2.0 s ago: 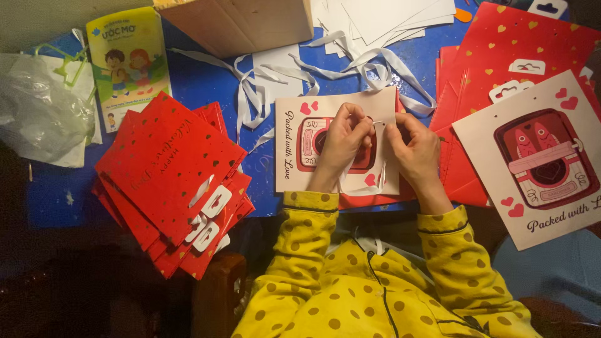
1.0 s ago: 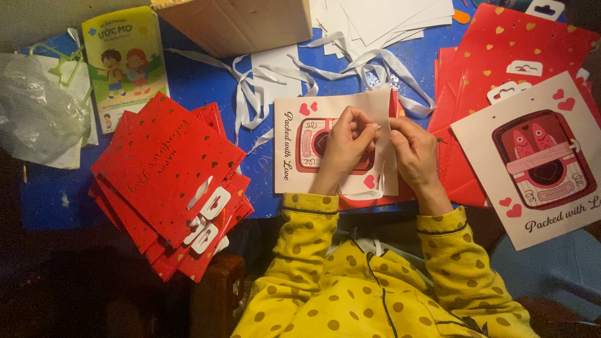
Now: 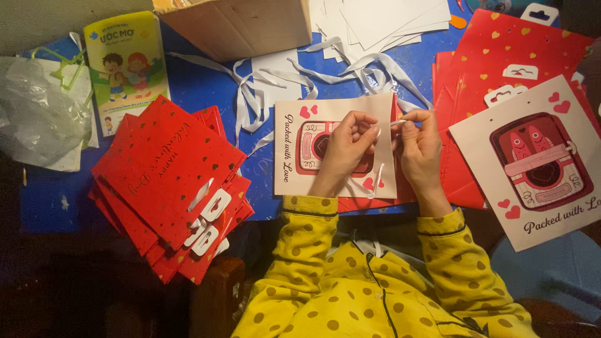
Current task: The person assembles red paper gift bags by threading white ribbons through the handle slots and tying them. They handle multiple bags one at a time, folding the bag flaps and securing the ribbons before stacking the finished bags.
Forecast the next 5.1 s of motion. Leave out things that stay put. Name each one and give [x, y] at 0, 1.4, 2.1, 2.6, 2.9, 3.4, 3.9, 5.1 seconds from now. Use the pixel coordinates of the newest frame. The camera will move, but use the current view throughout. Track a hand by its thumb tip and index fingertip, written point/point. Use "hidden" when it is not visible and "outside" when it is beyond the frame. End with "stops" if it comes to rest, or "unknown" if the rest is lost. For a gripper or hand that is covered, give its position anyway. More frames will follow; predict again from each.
white and red 'Packed with Love' gift bag: [335, 146] [355, 115] [367, 119] [354, 131] [352, 133] [351, 128] [355, 126] [350, 124]
white ribbon: [374, 178] [380, 151] [390, 146] [378, 145] [375, 144] [382, 128] [391, 124] [409, 103]
left hand: [380, 126]/[377, 119] [402, 81]/[400, 76] [412, 80]/[410, 75] [398, 97]/[396, 88] [393, 99]/[393, 89] [390, 93]/[390, 85] [397, 94]/[398, 88] [427, 113]/[400, 79]
right hand: [406, 122]/[405, 119] [410, 96]/[412, 91] [432, 96]/[433, 91] [411, 113]/[414, 97] [417, 111]/[417, 107] [404, 112]/[410, 90] [426, 96]/[429, 94] [444, 87]/[443, 88]

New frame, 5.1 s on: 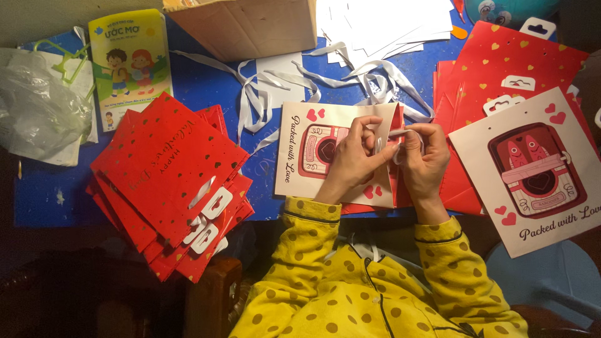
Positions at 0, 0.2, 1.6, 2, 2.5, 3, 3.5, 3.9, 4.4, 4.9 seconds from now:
white and red 'Packed with Love' gift bag: [337, 154] [336, 154] [366, 152] [372, 159] [382, 171] [372, 175] [376, 177] [377, 118] [215, 174] [211, 192]
white ribbon: [383, 141] [381, 140] [395, 157] [414, 166] [414, 173] [414, 178] [415, 183] [434, 165] [252, 173] [247, 198]
left hand: [396, 149]/[377, 121] [389, 147]/[375, 123] [396, 157]/[398, 140] [390, 168]/[393, 154] [394, 190]/[399, 177] [364, 181]/[360, 173] [429, 188]/[422, 161] [403, 184]/[397, 178] [291, 191]/[281, 183] [380, 172]/[377, 162]
right hand: [409, 131]/[409, 131] [407, 135]/[406, 134] [386, 203]/[383, 192] [405, 213]/[404, 189] [391, 228]/[386, 201] [427, 226]/[439, 197] [411, 202]/[409, 178] [430, 166]/[455, 135] [297, 201]/[292, 161] [424, 155]/[422, 141]

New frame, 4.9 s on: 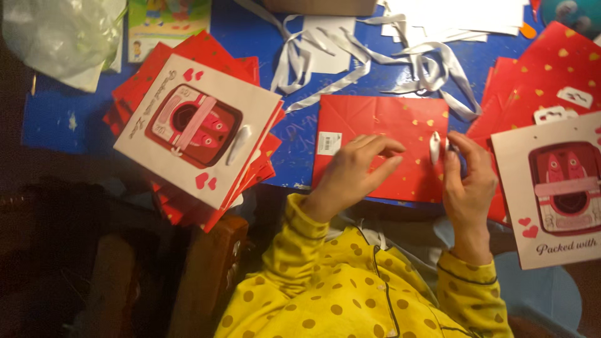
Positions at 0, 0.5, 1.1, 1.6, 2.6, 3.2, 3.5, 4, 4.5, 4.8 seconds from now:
white and red 'Packed with Love' gift bag: [559, 190] [559, 190] [559, 190] [541, 196] [340, 149] [335, 151] [341, 146] [346, 143] [351, 138] [356, 136]
white ribbon: [457, 75] [457, 75] [452, 97] [456, 102] [456, 102] [456, 90] [449, 96] [458, 92] [455, 97] [455, 99]
red gift bag with gold hearts: [380, 148] [380, 148] [380, 148] [380, 148] [386, 164] [381, 168] stops
left hand: [396, 160]/[396, 147] [433, 183]/[426, 123] [420, 180]/[416, 137] [425, 176]/[419, 138] [409, 164]/[393, 122] [397, 182]/[392, 146] [416, 179]/[401, 135] [417, 163]/[406, 118] [406, 157]/[399, 116] [389, 150]/[396, 113]
right hand: [449, 152]/[452, 136] [445, 112]/[453, 96] [432, 138]/[461, 112] [480, 168]/[510, 153] [419, 176]/[440, 148] [435, 129]/[454, 110] [441, 130]/[446, 129] [428, 139]/[434, 132] [411, 153]/[415, 150] [403, 163]/[409, 157]

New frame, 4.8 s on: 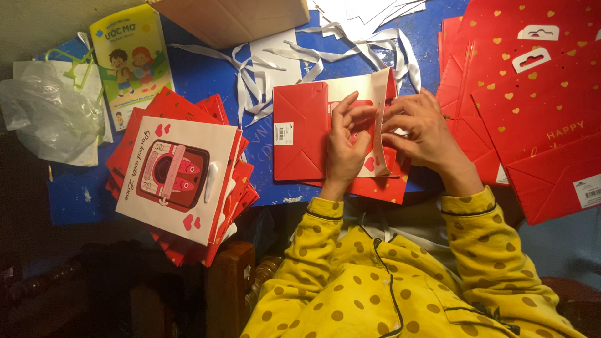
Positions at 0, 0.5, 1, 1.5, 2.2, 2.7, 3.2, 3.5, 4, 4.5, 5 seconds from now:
white ribbon: [409, 61] [411, 62] [413, 63] [417, 68] [416, 80] [368, 128] [363, 121] [348, 120] [338, 121] [327, 126] [340, 128]
left hand: [364, 132]/[357, 94] [370, 128]/[369, 102] [390, 130]/[384, 112] [365, 123]/[354, 110] [377, 144]/[373, 139] [370, 129]/[366, 128] [381, 136]/[372, 133] [355, 119]/[358, 120] [361, 122]/[360, 122] [342, 124]/[348, 125] [362, 129]/[363, 128]

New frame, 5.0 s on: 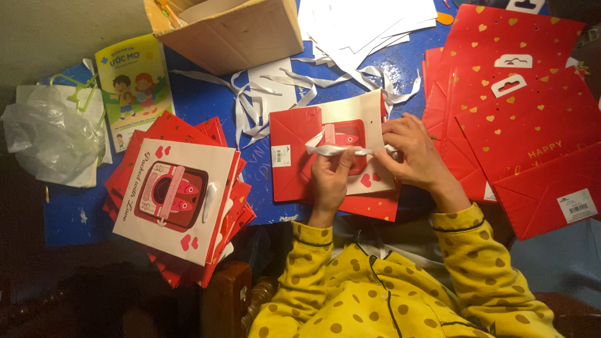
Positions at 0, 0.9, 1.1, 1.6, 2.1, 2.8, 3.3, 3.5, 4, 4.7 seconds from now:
white ribbon: [333, 149] [333, 158] [328, 158] [359, 163] [354, 174] stops
left hand: [354, 150]/[356, 149] [288, 158]/[294, 153] [271, 164]/[284, 159] [340, 170]/[344, 171] [353, 120]/[358, 126] [356, 123]/[359, 128] [364, 130]/[360, 138] [364, 132]/[361, 140] [365, 130]/[364, 137] [366, 128]/[365, 136]
right hand: [376, 155]/[378, 146] [378, 152]/[380, 147] [379, 151]/[381, 146] [380, 151]/[379, 137] [380, 144]/[381, 121] [375, 128]/[380, 124] [379, 132]/[380, 116] stops

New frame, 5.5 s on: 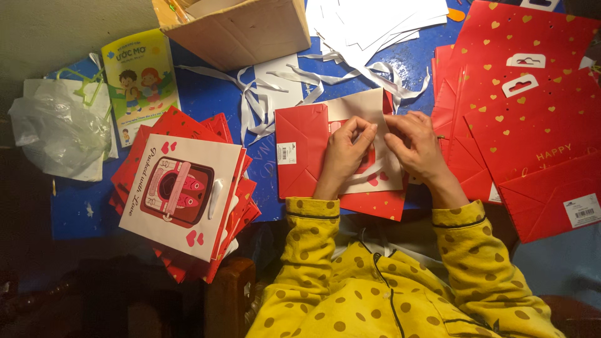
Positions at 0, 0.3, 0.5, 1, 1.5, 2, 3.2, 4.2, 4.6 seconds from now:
white ribbon: [362, 176] [360, 177] [355, 180] [348, 183] [350, 177] [351, 176] [367, 155] [370, 138] [374, 140]
left hand: [375, 126]/[373, 134] [380, 126]/[380, 133] [377, 134]/[377, 142] [370, 133]/[373, 142] [375, 130]/[379, 136] [374, 130]/[378, 134] [372, 130]/[376, 136] [370, 143]/[370, 140] [369, 143]/[368, 142]
right hand: [388, 137]/[384, 119] [395, 131]/[386, 120] [393, 131]/[387, 123] [401, 116]/[399, 115] [393, 124]/[395, 105] [386, 131]/[384, 120] [398, 121]/[395, 118] [397, 116]/[400, 117] [401, 115]/[405, 116]

